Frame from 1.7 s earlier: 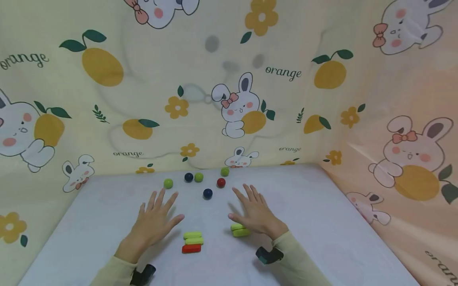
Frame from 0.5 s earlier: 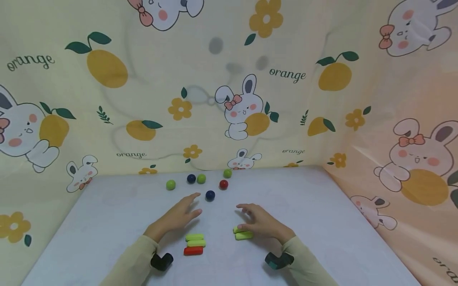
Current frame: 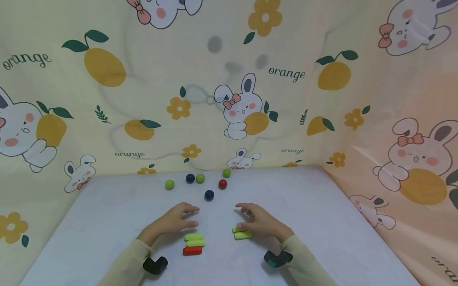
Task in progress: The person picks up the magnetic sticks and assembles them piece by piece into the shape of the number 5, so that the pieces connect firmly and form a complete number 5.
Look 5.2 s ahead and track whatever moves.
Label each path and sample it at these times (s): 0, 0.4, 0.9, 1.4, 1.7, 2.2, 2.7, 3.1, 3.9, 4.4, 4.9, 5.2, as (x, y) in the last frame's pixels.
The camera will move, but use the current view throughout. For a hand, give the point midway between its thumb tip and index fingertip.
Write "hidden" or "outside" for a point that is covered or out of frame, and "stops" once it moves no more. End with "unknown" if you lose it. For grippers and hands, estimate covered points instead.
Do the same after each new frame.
light green magnetic stick: (194, 237) (195, 237) (194, 231) (195, 215) (195, 215) (197, 211) (199, 213) (202, 215) (203, 215) (204, 215) (205, 213) (207, 212)
dark blue magnetic ball: (209, 195) (209, 195) (209, 195) (209, 195) (209, 196) (213, 201) (221, 208) (220, 211) (215, 215) (216, 213) stops
left hand: (204, 217) (199, 234) (199, 231) (201, 216) (201, 216) (202, 212) (204, 213) (208, 215) (207, 215) (208, 216) (208, 214) (200, 209)
right hand: (240, 215) (236, 213) (233, 202) (221, 197) (213, 197) (216, 201) (222, 208) (221, 212) (216, 215) (218, 212) stops

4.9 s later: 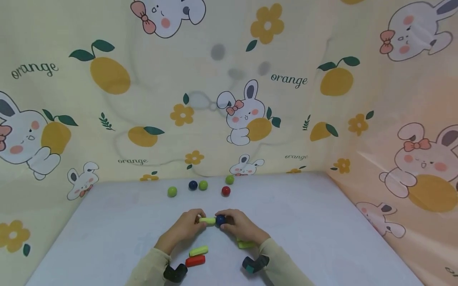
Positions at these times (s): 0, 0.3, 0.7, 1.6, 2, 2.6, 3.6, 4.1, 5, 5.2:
green magnetic ball: (172, 191) (172, 191) (172, 191) (173, 192) (174, 198) (175, 204) (193, 218) (196, 219) stops
left hand: (211, 222) (203, 216) (188, 202) (180, 189) (181, 198) (180, 204) (199, 219) (204, 220) (202, 216) (202, 216)

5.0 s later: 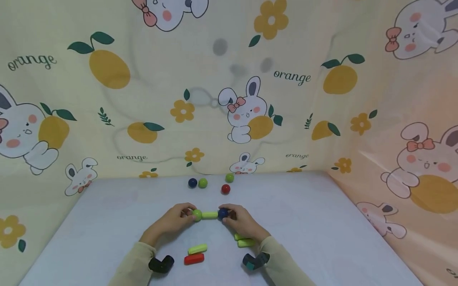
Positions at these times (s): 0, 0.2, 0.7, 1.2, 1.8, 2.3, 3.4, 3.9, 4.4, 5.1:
light green magnetic stick: (198, 249) (198, 249) (198, 249) (198, 249) (198, 249) (199, 249) (197, 237) (198, 231) (197, 226) (197, 226)
left hand: (201, 214) (201, 214) (201, 214) (194, 218) (204, 241) (205, 247) (204, 235) (204, 229) (204, 225) (204, 224)

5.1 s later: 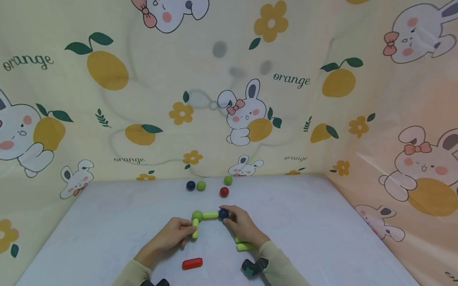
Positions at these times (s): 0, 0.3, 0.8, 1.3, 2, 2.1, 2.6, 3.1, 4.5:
left hand: (202, 228) (203, 228) (203, 227) (204, 228) (201, 226) (201, 225) (201, 227) (202, 227) (192, 197)

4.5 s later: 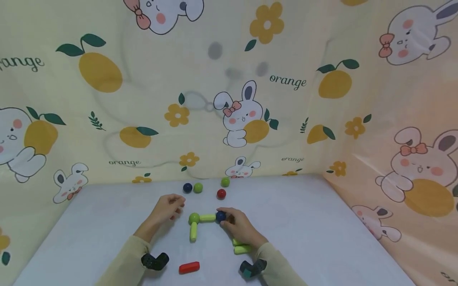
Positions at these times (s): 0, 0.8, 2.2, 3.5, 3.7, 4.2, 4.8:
dark blue magnetic ball: (188, 188) (188, 188) (174, 197) (175, 223) (178, 230) (184, 243) (187, 245)
left hand: (188, 200) (186, 184) (182, 196) (184, 220) (188, 229) (193, 243) (194, 245)

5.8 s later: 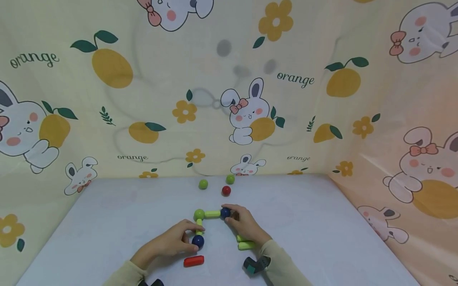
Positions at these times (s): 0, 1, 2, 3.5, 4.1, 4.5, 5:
light green magnetic stick: (240, 238) (240, 238) (240, 238) (246, 238) (242, 228) (234, 227) (228, 233)
right hand: (228, 212) (228, 212) (232, 206) (251, 238) (247, 227) (239, 227) (233, 232)

